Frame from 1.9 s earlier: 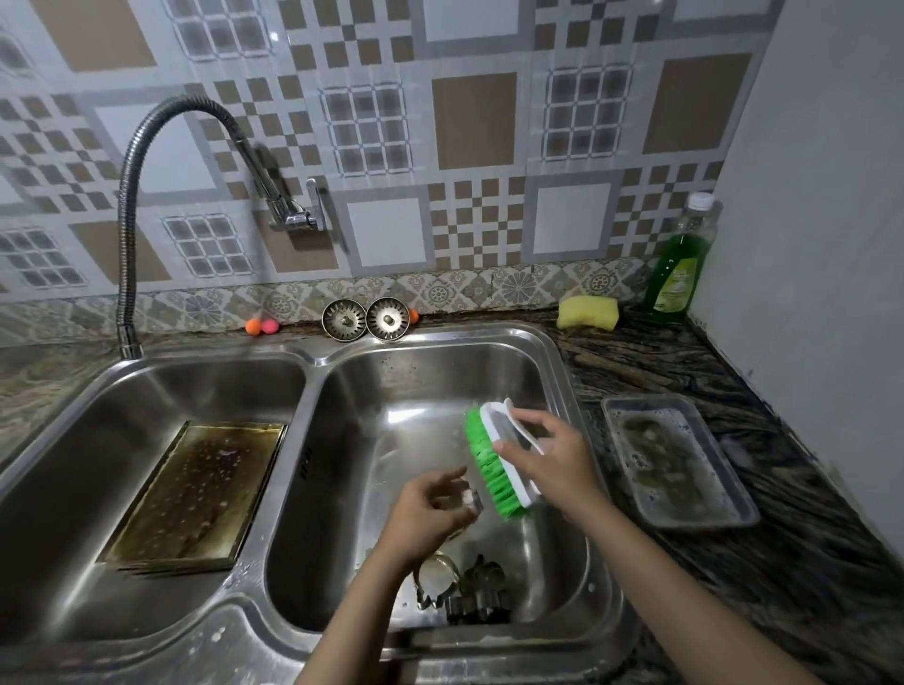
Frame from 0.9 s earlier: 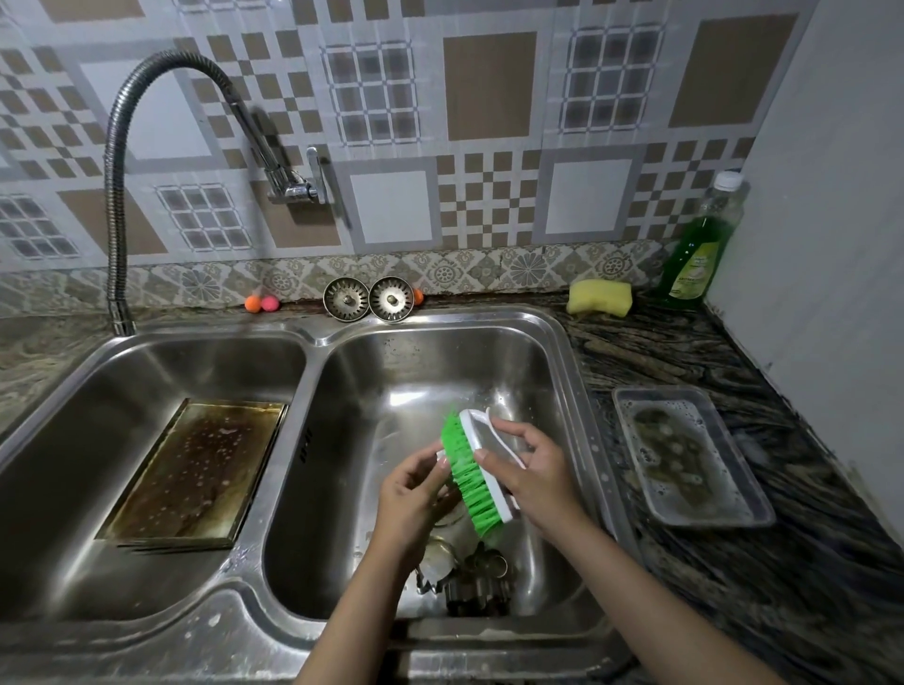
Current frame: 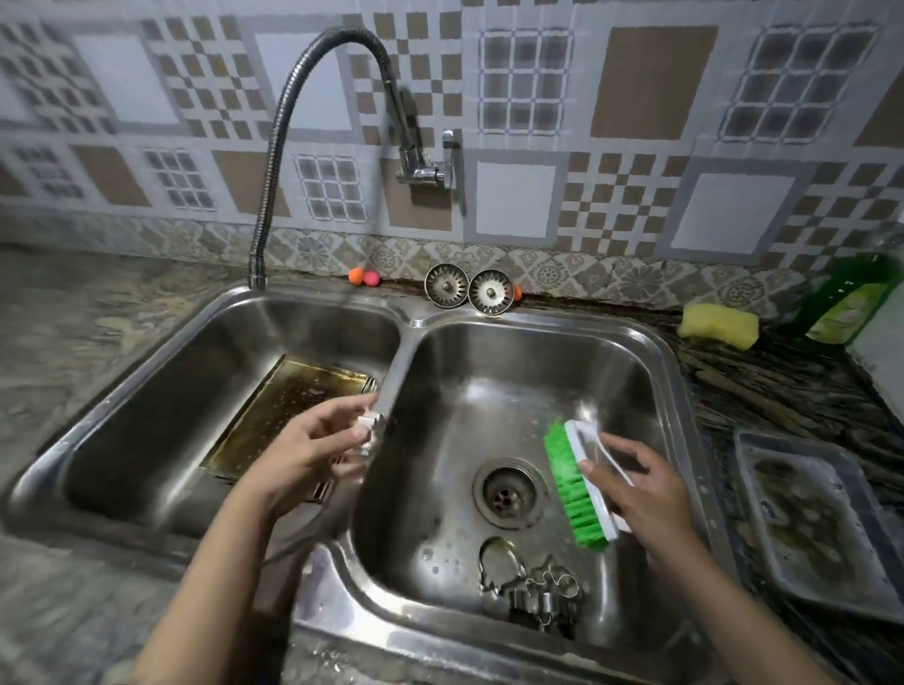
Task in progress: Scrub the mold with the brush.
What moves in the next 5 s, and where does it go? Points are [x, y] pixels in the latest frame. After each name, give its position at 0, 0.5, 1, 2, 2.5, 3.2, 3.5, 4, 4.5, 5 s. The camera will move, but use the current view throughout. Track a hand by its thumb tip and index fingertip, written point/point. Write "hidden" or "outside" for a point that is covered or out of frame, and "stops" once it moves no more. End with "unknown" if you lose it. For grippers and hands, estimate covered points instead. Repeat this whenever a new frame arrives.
green and white scrub brush: [583, 483] [568, 490] [580, 495] [809, 484] [803, 465] [571, 474] [550, 473] [559, 491] [563, 498] [531, 489]
small fluted metal mold: [367, 434] [307, 507] hidden hidden hidden hidden hidden hidden hidden hidden
rounded metal mold: [500, 565] [500, 565] [500, 565] [524, 452] [553, 483] [522, 489] [519, 490] [505, 474] [512, 472] [497, 485]
left hand: [374, 441]/[380, 404] [293, 527]/[319, 498] [399, 444]/[410, 423] [551, 460]/[552, 431] [564, 478]/[567, 448] [527, 479]/[536, 460] [535, 469]/[561, 473] [539, 499]/[515, 437] [514, 465]/[507, 433] [503, 472]/[508, 452]
right hand: [576, 470]/[594, 439] [562, 482]/[571, 443] [576, 487]/[585, 453] [785, 465]/[811, 435] [783, 450]/[815, 415] [559, 462]/[581, 438] [541, 462]/[567, 434] [553, 473]/[568, 448] [566, 474]/[583, 459] [523, 467]/[541, 448]

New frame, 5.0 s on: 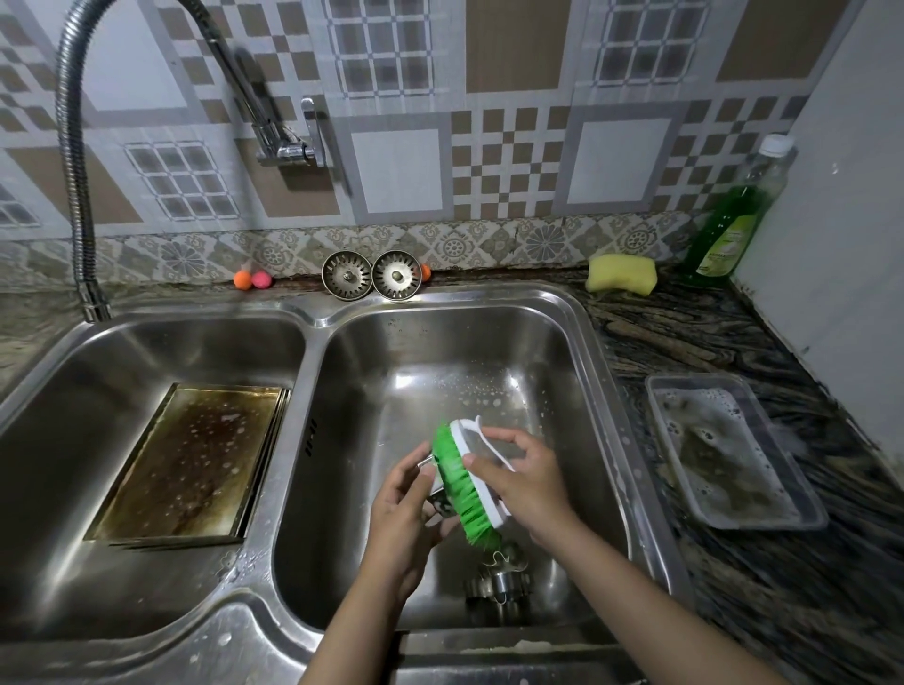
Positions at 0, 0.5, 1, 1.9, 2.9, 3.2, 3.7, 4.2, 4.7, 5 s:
green and white scrub brush: [470, 480] [465, 454] [614, 498] [547, 498] [628, 489] [695, 454] [733, 433] [721, 412] [523, 474] [520, 476]
rounded metal mold: [435, 483] [426, 475] [307, 445] hidden hidden hidden hidden hidden hidden hidden
flower-shaped metal mold: hidden hidden hidden hidden [505, 506] [525, 486] [541, 466] [533, 466] [500, 473] [479, 478]
left hand: [439, 469]/[441, 446] [433, 452]/[441, 432] [321, 445]/[326, 421] [433, 506]/[425, 470] [516, 519]/[519, 494] [530, 485]/[530, 459] [543, 444]/[540, 432] [528, 439]/[524, 438] [522, 461]/[527, 437] [493, 459]/[496, 436]
right hand: [458, 460]/[475, 434] [450, 441]/[471, 412] [601, 487]/[617, 452] [539, 482]/[555, 448] [626, 473]/[644, 435] [690, 434]/[710, 401] [721, 407]/[745, 381] [703, 401]/[730, 362] [516, 464]/[538, 431] [514, 468]/[534, 428]

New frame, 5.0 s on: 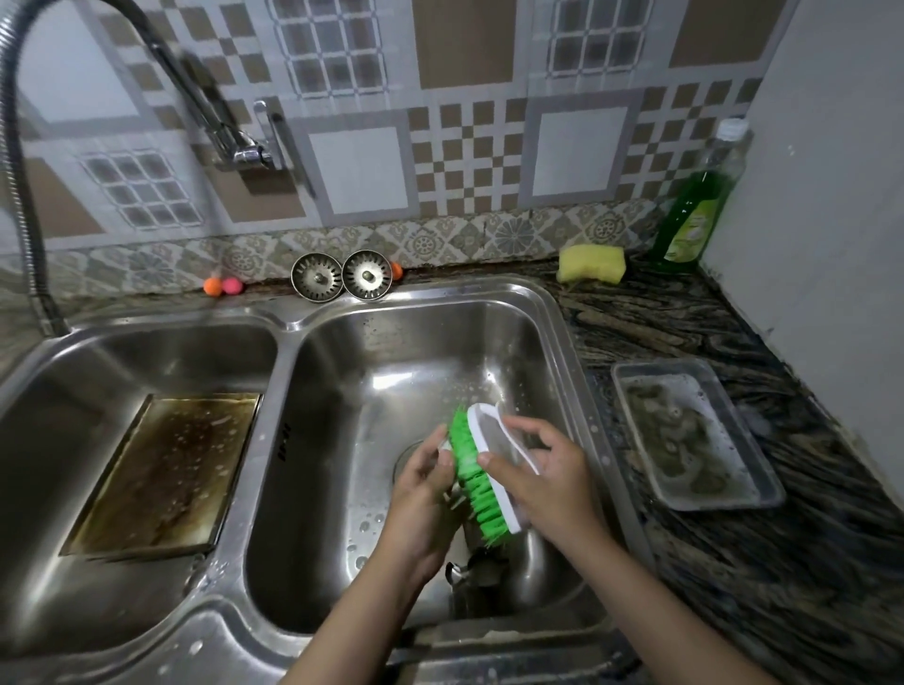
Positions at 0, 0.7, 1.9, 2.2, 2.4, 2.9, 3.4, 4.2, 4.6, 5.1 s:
green and white scrub brush: [484, 469] [502, 458] [482, 483] [451, 476] [471, 463] [456, 469] [467, 505] [534, 473] [566, 493] [674, 411]
flower-shaped metal mold: [448, 473] [452, 491] [429, 475] [426, 491] [432, 490] [390, 483] [165, 571] hidden hidden hidden
large angular metal mold: [476, 578] [476, 578] [476, 578] [476, 578] [476, 578] [476, 578] [476, 578] [477, 568] [487, 552] [516, 494]
left hand: [460, 454]/[464, 431] [470, 500]/[466, 461] [424, 468]/[416, 434] [431, 454]/[443, 432] [435, 462]/[444, 447] [388, 462]/[399, 451] [178, 569]/[181, 556] [484, 580]/[491, 544] [487, 582]/[511, 553] [520, 515]/[528, 477]
right hand: [477, 462]/[498, 420] [485, 448]/[505, 412] [478, 454]/[500, 434] [441, 458]/[463, 427] [458, 444]/[477, 419] [440, 462]/[458, 427] [453, 504]/[465, 467] [525, 460]/[542, 421] [554, 479]/[575, 437] [666, 396]/[693, 358]

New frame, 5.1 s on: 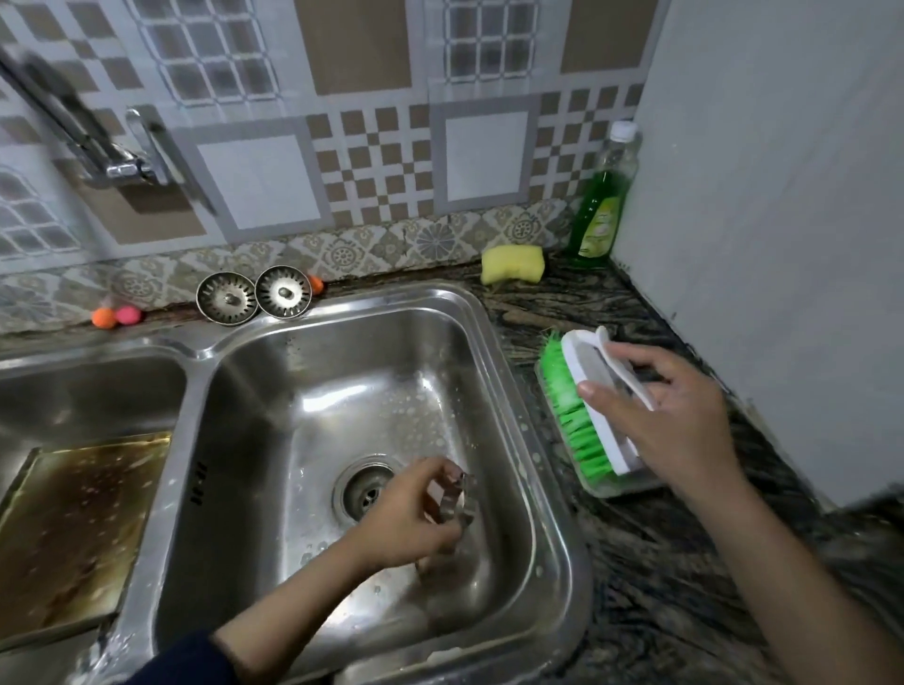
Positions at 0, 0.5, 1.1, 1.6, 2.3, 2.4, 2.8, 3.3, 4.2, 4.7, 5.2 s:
green and white scrub brush: [589, 404] [601, 416] [447, 457] [429, 478] [426, 518] [423, 521] [387, 514] [385, 520] [404, 510] [417, 489] [470, 455]
large angular metal mold: [455, 503] [463, 473] [418, 493] [398, 503] [376, 503] [375, 503] hidden hidden [64, 662] [73, 659] [84, 655]
left hand: [459, 524]/[464, 484] [471, 473]/[469, 436] [445, 493]/[433, 448] [416, 510]/[412, 460] [373, 482]/[365, 461] [376, 486]/[372, 466] [376, 486]/[371, 469] [370, 491]/[364, 474] [83, 612]/[80, 613] [184, 499]/[182, 490] [428, 555]/[431, 519]
right hand: [581, 390]/[602, 351] [582, 406]/[599, 368] [435, 446]/[456, 408] [421, 465]/[441, 426] [417, 495]/[436, 466] [411, 493]/[437, 465] [379, 503]/[403, 453] [370, 510]/[396, 469] [388, 504]/[401, 466] [402, 479]/[422, 443] [462, 442]/[484, 412]

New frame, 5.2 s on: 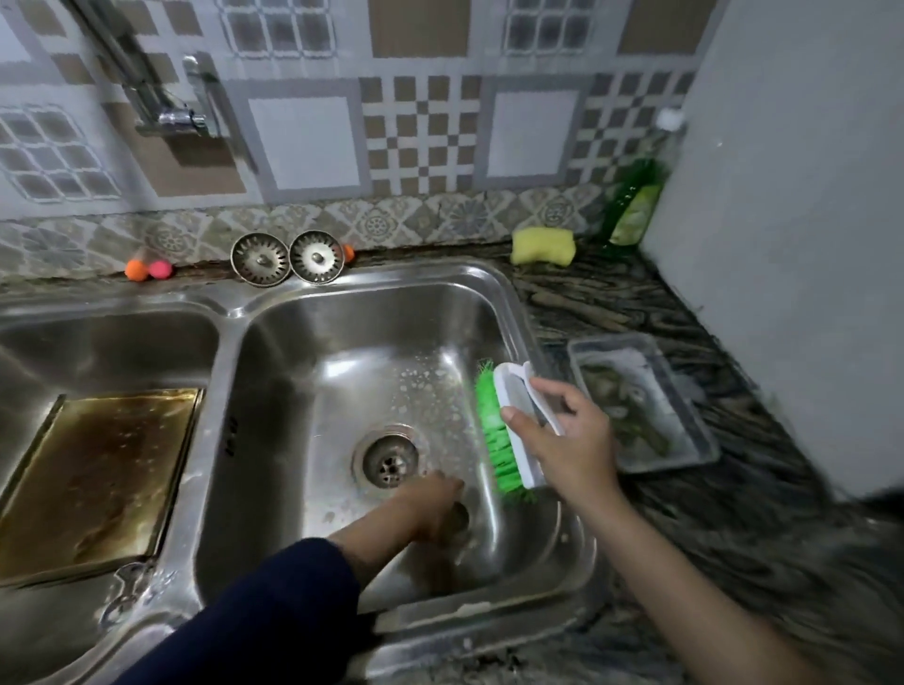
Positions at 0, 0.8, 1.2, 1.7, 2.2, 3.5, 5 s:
green and white scrub brush: [510, 427] [633, 396] [538, 406] [478, 423] [487, 410] [451, 449] [398, 484]
wavy metal mold: [452, 516] [499, 420] [488, 414] [440, 446] [441, 461] [414, 456] [116, 607]
left hand: [451, 523]/[453, 490] [519, 429]/[509, 397] [508, 404]/[501, 382] [453, 425]/[459, 414] [449, 468]/[461, 443] [429, 442]/[430, 424] [125, 564]/[120, 548]
right hand: [503, 413]/[526, 386] [619, 385]/[644, 351] [539, 392]/[554, 359] [471, 414]/[492, 381] [478, 400]/[496, 371] [442, 432]/[464, 403] [384, 481]/[395, 445]

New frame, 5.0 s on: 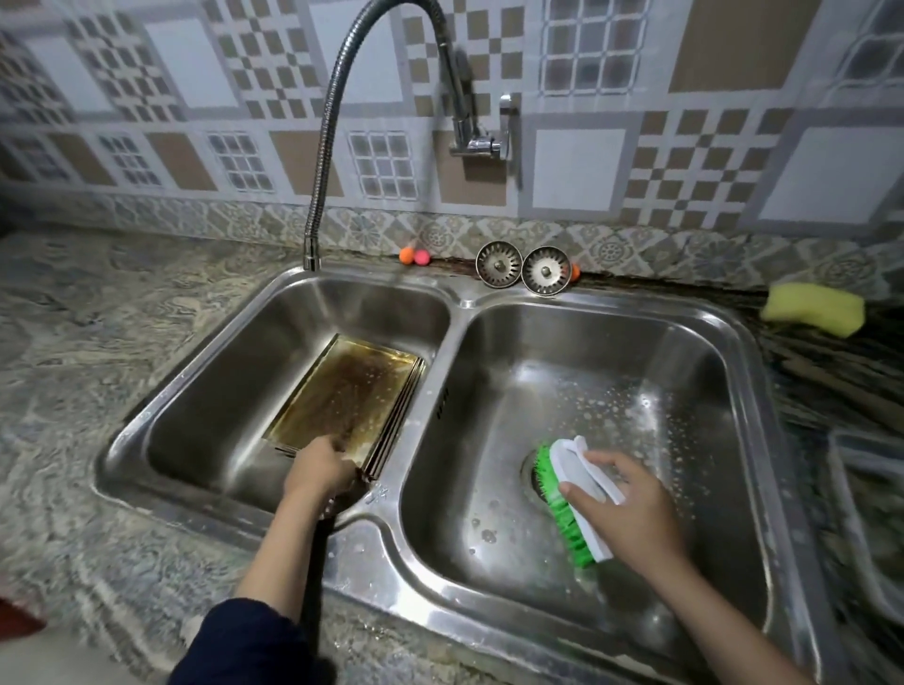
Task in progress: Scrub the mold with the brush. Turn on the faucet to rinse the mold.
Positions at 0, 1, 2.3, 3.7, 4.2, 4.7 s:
green and white scrub brush: [573, 501] outside hidden hidden hidden hidden
wavy metal mold: [333, 497] hidden hidden hidden hidden [331, 440]
flexible metal faucet spout: [332, 102] [332, 102] [343, 82] [370, 89] [381, 115] [381, 115]
left hand: [349, 469]/[347, 456] [459, 465]/[437, 399] [291, 266]/[299, 227] [297, 262]/[303, 234] [296, 387]/[306, 372] [298, 394]/[310, 385]
right hand: [561, 492]/[580, 463] outside [371, 246]/[403, 208] [366, 305]/[376, 284] [330, 497]/[347, 488] [347, 426]/[345, 437]

